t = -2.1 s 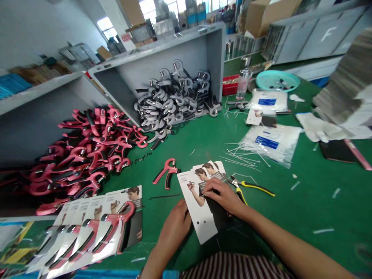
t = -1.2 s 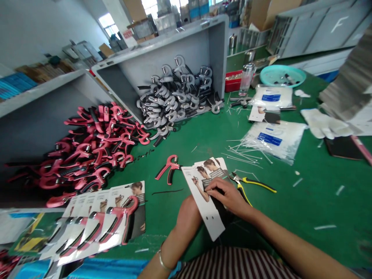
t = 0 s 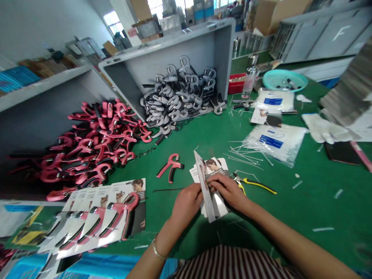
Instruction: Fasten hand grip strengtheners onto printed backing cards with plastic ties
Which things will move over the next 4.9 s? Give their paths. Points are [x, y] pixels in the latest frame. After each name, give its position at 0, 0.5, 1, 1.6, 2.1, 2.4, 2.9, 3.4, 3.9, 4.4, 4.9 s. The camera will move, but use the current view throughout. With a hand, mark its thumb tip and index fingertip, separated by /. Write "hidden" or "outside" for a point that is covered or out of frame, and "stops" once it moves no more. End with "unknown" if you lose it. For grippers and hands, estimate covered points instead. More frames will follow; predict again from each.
printed backing card: [205, 187] [205, 188] [204, 190] [207, 189] [207, 200] [217, 192] [218, 186] [212, 189] [205, 191] [201, 190] [200, 177]
white plastic zip tie: [205, 183] [204, 183] [206, 185] [212, 182] [209, 190] [212, 185] [212, 183] [210, 183] [204, 188] hidden hidden
left hand: [203, 192]/[207, 193] [193, 181]/[198, 177] [204, 187]/[202, 174] [192, 182]/[202, 182] [203, 211]/[210, 208] [212, 196]/[214, 193] [208, 189]/[208, 192] [206, 191]/[207, 193] [201, 190]/[204, 191] [197, 184]/[197, 177] [186, 188]/[187, 181]
right hand: [213, 183]/[208, 184] [210, 189]/[209, 193] [210, 186]/[208, 188] [214, 181]/[215, 182] [212, 185]/[212, 185] [216, 181]/[215, 182] [217, 180]/[216, 182] [214, 182]/[214, 183] [210, 189]/[209, 190] [239, 171]/[237, 169] [250, 156]/[249, 159]

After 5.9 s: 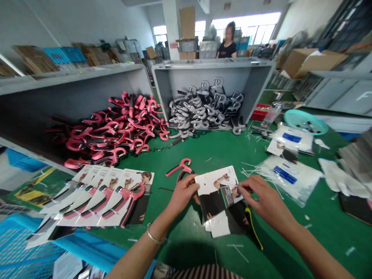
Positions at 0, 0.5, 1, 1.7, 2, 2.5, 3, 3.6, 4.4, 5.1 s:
printed backing card: [219, 192] [224, 194] [230, 201] [237, 211] [230, 213] [228, 215] [224, 213] [221, 211] [223, 205] [223, 205]
pink and black hand grip strengthener: [183, 168] [183, 168] [183, 168] [183, 168] [183, 168] [183, 168] [183, 168] [183, 167] [219, 199] [223, 200]
white plastic zip tie: [238, 187] [231, 180] [224, 178] [225, 184] [222, 182] [217, 192] [210, 187] [212, 227] hidden hidden
left hand: [201, 185]/[204, 179] [210, 186]/[214, 176] unknown
right hand: [242, 189]/[240, 190] [229, 181]/[229, 182] [219, 182]/[220, 183] [221, 185]/[222, 185] [220, 185]/[221, 185] [218, 198]/[217, 192] [221, 192]/[220, 193] [172, 172]/[171, 172] [234, 212]/[233, 205] [227, 194]/[226, 197]

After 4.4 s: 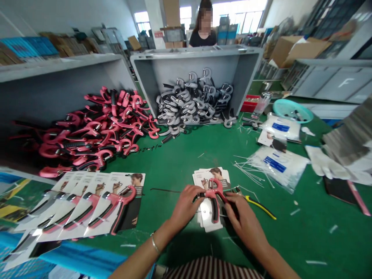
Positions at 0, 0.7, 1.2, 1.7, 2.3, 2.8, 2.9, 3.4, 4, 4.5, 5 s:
left hand: [204, 197]/[207, 192] [217, 189]/[220, 192] [215, 188]/[220, 187] [216, 192]/[221, 193] [224, 218]/[223, 220] [207, 213]/[207, 212] [204, 213]/[205, 212] [207, 209]/[210, 207] [208, 210]/[210, 201] [210, 212]/[213, 203] [207, 210]/[209, 213]
right hand: [227, 207]/[226, 200] [220, 189]/[219, 192] [219, 194]/[216, 196] [218, 192]/[217, 195] [218, 189]/[217, 189] [217, 216]/[216, 221] [216, 214]/[215, 220] [211, 209]/[210, 211] [215, 210]/[218, 213] [213, 211]/[214, 212] [213, 213]/[214, 215]

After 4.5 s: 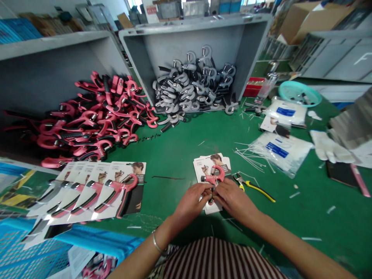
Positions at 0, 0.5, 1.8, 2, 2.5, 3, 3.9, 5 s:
printed backing card: [212, 185] [212, 185] [209, 182] [211, 180] [208, 174] [205, 183] [182, 154] [138, 182]
pink and black hand grip strengthener: [214, 180] [214, 180] [211, 178] [211, 176] [209, 169] [208, 178] [184, 153] [138, 180]
yellow-handled cutting pliers: [247, 185] [247, 185] [257, 193] [254, 203] [232, 181] [226, 194] [211, 186] [260, 189]
white plastic zip tie: [212, 191] [210, 195] [204, 196] [205, 193] [201, 187] [195, 191] hidden hidden
left hand: [210, 196]/[213, 188] [207, 194]/[210, 197] [202, 176]/[199, 177] [206, 177]/[201, 174] [204, 168]/[200, 164] [203, 175]/[199, 171] [183, 162]/[175, 158] [98, 181]/[91, 171]
right hand: [213, 195]/[214, 196] [213, 197]/[214, 199] [264, 188]/[248, 193] [264, 199]/[241, 198] [236, 184]/[224, 164] [233, 202]/[221, 196] [209, 192]/[208, 179] [266, 185]/[263, 179]

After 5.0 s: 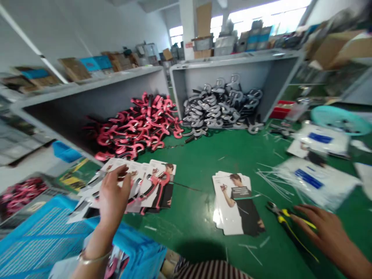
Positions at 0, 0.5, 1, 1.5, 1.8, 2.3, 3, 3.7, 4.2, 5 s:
printed backing card: [238, 204] [238, 204] [233, 190] [235, 200] [229, 203] [228, 202] [229, 205] [230, 210] [227, 210] [226, 209]
white plastic zip tie: hidden hidden [274, 172] [262, 171] [248, 185] [239, 190] [247, 202] [240, 205] [233, 204] [231, 203]
left hand: [138, 175]/[134, 167] [220, 193]/[219, 184] [218, 182]/[214, 179] [226, 193]/[224, 189] [223, 196]/[221, 192] [223, 194]/[221, 190] [224, 205]/[225, 207] [223, 216]/[232, 213] [222, 212]/[226, 215] [221, 212]/[226, 212]
right hand: [293, 216]/[289, 209] [276, 181]/[275, 184] [278, 173]/[277, 179] [262, 173]/[262, 177] [249, 185]/[248, 186] [237, 192]/[235, 194] [239, 202]/[236, 203] [239, 204]/[235, 204] [236, 203]/[230, 202] [236, 203]/[231, 202]

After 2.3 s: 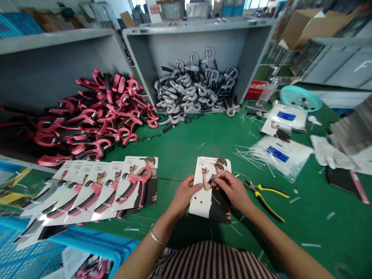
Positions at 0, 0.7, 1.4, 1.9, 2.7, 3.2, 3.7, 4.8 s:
white plastic zip tie: [220, 176] [228, 186] [221, 190] [215, 190] [213, 190] [210, 192] hidden hidden
left hand: [204, 184]/[203, 179] [207, 193]/[208, 194] [207, 205]/[215, 200] [205, 201]/[209, 202] [205, 200]/[209, 200] [202, 200]/[205, 204] [203, 196]/[203, 184] [196, 183]/[195, 176]
right hand: [218, 179]/[217, 180] [220, 188]/[218, 189] [221, 190]/[217, 190] [218, 190]/[213, 189] [218, 189]/[213, 189] [216, 193]/[210, 194] [213, 196]/[207, 196] [249, 152]/[246, 150]

